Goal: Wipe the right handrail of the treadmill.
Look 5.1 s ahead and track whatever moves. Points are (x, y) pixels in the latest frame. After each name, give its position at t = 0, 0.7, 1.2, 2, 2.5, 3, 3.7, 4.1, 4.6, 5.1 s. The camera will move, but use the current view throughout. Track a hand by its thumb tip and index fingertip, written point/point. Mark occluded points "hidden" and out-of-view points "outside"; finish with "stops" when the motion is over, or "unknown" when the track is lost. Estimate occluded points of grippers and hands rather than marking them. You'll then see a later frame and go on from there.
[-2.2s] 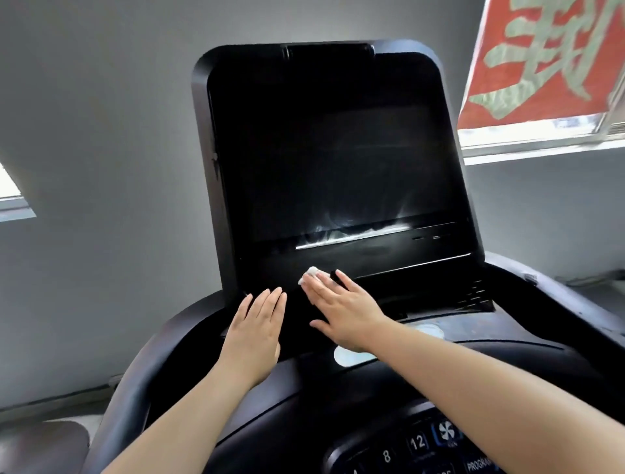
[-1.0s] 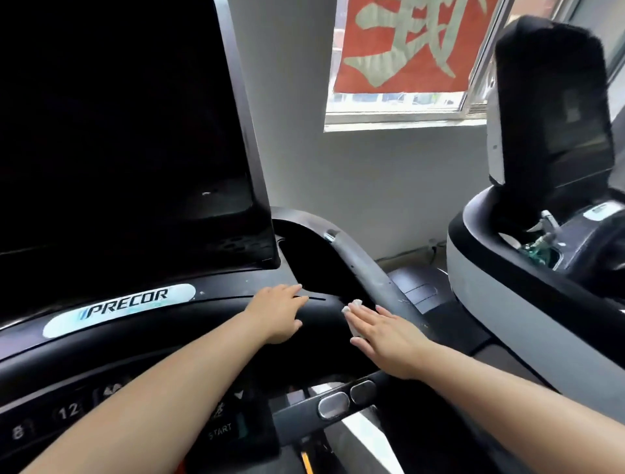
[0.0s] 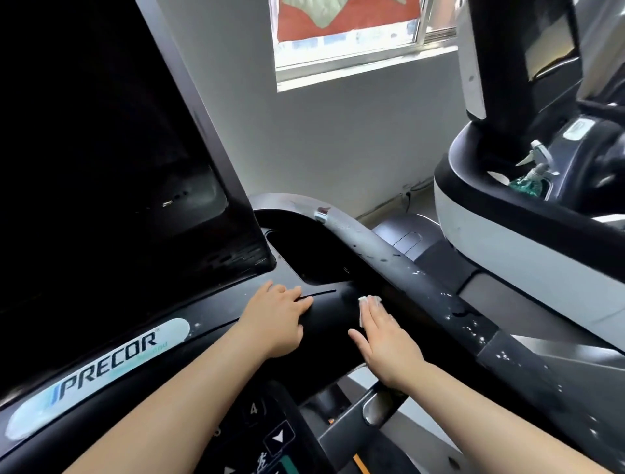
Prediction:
white wet wipe: (368, 305) hidden hidden (270, 231) hidden hidden hidden hidden (307, 209) (323, 218)
left hand: (305, 318)/(316, 289) (304, 300)/(310, 283) (294, 279)/(295, 262) (262, 262)/(274, 236) (248, 268)/(249, 257) (245, 255)/(247, 243) (248, 255)/(251, 242) (252, 255)/(251, 243) (252, 253)/(249, 243) (257, 252)/(253, 241)
right hand: (350, 327)/(362, 293) (356, 279)/(336, 266) (343, 266)/(320, 254) (284, 238)/(259, 222) (267, 233)/(237, 222) (235, 210)/(221, 195) (268, 198)/(262, 188) (284, 206)/(275, 193) (319, 222)/(302, 205) (253, 209)/(246, 193)

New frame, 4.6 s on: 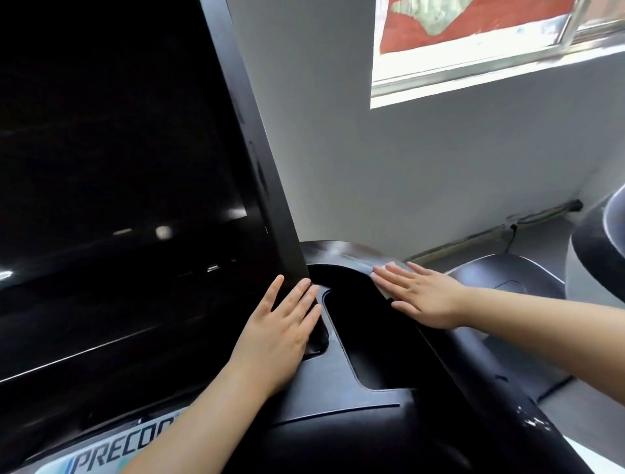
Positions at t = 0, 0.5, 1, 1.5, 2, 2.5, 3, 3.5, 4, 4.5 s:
white wet wipe: (379, 278) (398, 296) (421, 319) (415, 316) (410, 313) (389, 283) (445, 323) (395, 259) (389, 257) (405, 287)
left hand: (300, 334)/(301, 311) (306, 334)/(306, 309) (300, 348)/(303, 308) (303, 353)/(305, 314) (311, 357)/(311, 318) (371, 360)/(373, 317) (442, 334)/(443, 296) (421, 280)/(411, 260) (409, 273)/(403, 257) (430, 316)/(414, 281)
right hand: (392, 302)/(373, 268) (315, 261)/(312, 239) (439, 351)/(407, 302) (314, 268)/(314, 241) (417, 341)/(391, 306) (386, 302)/(383, 268) (468, 326)/(466, 307) (465, 335)/(460, 323) (465, 335)/(458, 327) (487, 350)/(457, 333)

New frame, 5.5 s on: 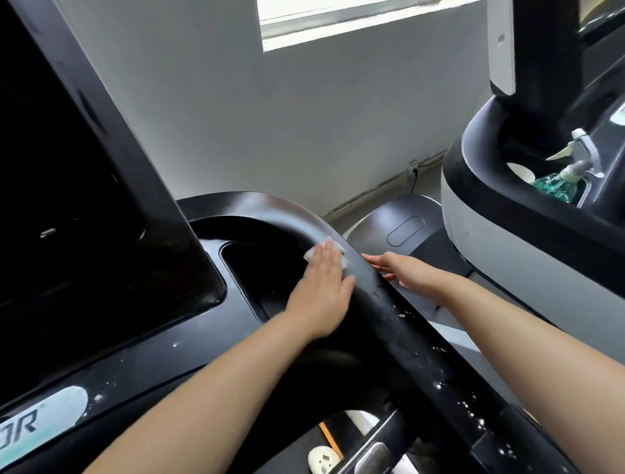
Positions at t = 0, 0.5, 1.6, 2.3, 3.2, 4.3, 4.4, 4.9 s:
white wet wipe: (326, 254) (357, 288) (423, 359) (429, 375) (452, 390) (407, 320) (362, 269) (403, 304)
left hand: (353, 270)/(336, 237) (374, 314)/(360, 286) (452, 399)/(421, 375) (459, 418)/(422, 384) (502, 448)/(460, 384) (425, 356)/(408, 317) (389, 295)/(369, 260) (414, 340)/(402, 311)
right hand: (382, 255)/(358, 254) (373, 254)/(354, 256) (446, 329)/(426, 331) (461, 351)/(439, 338) (448, 345)/(430, 337) (451, 348)/(432, 336) stops

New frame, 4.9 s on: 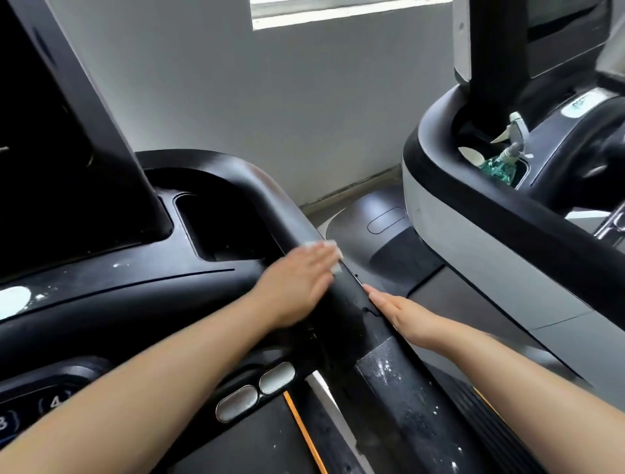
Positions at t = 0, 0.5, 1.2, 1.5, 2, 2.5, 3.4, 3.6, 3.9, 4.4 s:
white wet wipe: (326, 251) (343, 272) (379, 327) (394, 338) (425, 383) (443, 393) (362, 338) (436, 440) (414, 366) (444, 400)
left hand: (328, 279)/(329, 260) (358, 305)/(349, 288) (390, 354)/(382, 330) (413, 384)/(401, 353) (449, 458)/(436, 406) (470, 469)/(450, 422) (397, 378)/(368, 325) outside/(447, 449) (437, 415)/(426, 388) (443, 402)/(422, 396)
right hand: (369, 296)/(360, 285) (388, 330)/(375, 304) (405, 348)/(388, 320) (408, 358)/(395, 328) (448, 390)/(428, 373) (463, 404)/(435, 382) (456, 419)/(429, 393) (462, 418)/(431, 402) (465, 421)/(432, 399) (464, 418)/(435, 387)

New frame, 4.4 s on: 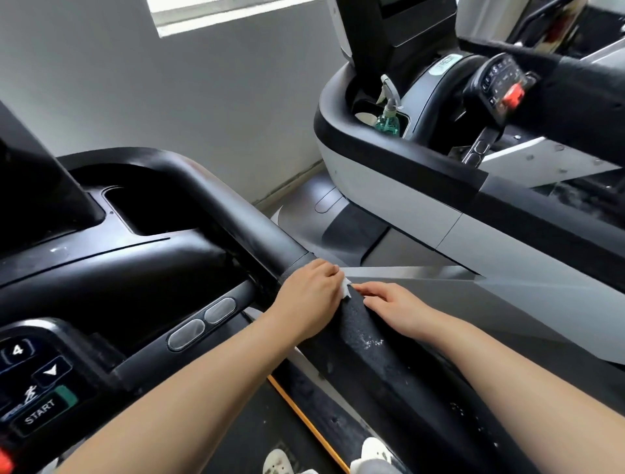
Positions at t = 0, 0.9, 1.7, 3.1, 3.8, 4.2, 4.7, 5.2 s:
white wet wipe: (345, 286) (319, 291) (321, 295) (329, 282) (317, 277) (338, 297) (306, 279) (323, 294)
left hand: (341, 285)/(332, 291) (318, 305)/(305, 272) (308, 282)/(306, 284) (320, 282)/(313, 287) (309, 288)/(331, 278) (322, 290)/(322, 278) (295, 277)/(305, 260) (315, 290)/(310, 285)
right hand: (366, 300)/(347, 288) (343, 292)/(324, 267) (329, 269)/(321, 265) (334, 269)/(341, 271) (323, 270)/(321, 231) (331, 271)/(329, 265) (337, 284)/(327, 259) (325, 280)/(326, 281)

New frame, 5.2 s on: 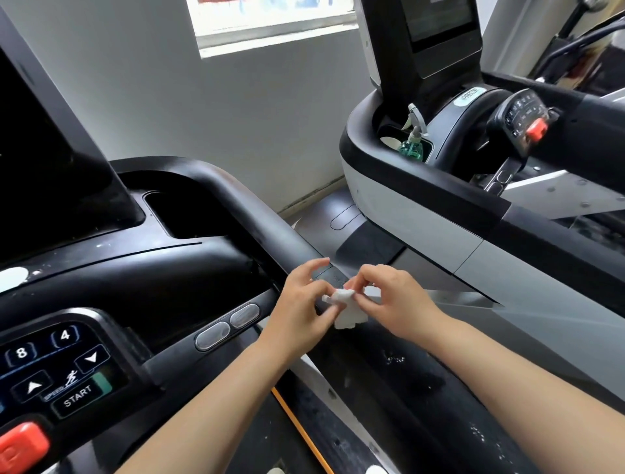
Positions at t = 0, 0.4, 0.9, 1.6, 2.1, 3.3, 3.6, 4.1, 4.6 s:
white wet wipe: (348, 307) (310, 261) (316, 283) (408, 389) (425, 393) (388, 307) (384, 331) (369, 312) (376, 326)
left hand: (340, 302)/(336, 297) (298, 270)/(305, 260) (292, 302)/(306, 278) (391, 397)/(399, 371) (407, 408)/(412, 371) (391, 347)/(360, 331) (382, 353)/(334, 299) (386, 360)/(336, 297) (386, 374)/(337, 299)
right hand: (351, 294)/(352, 294) (368, 298)/(354, 286) (387, 327)/(367, 299) (417, 334)/(384, 317) (417, 327)/(382, 313) (402, 306)/(390, 301) (407, 350)/(383, 330) (388, 324)/(361, 320) (396, 332)/(364, 331)

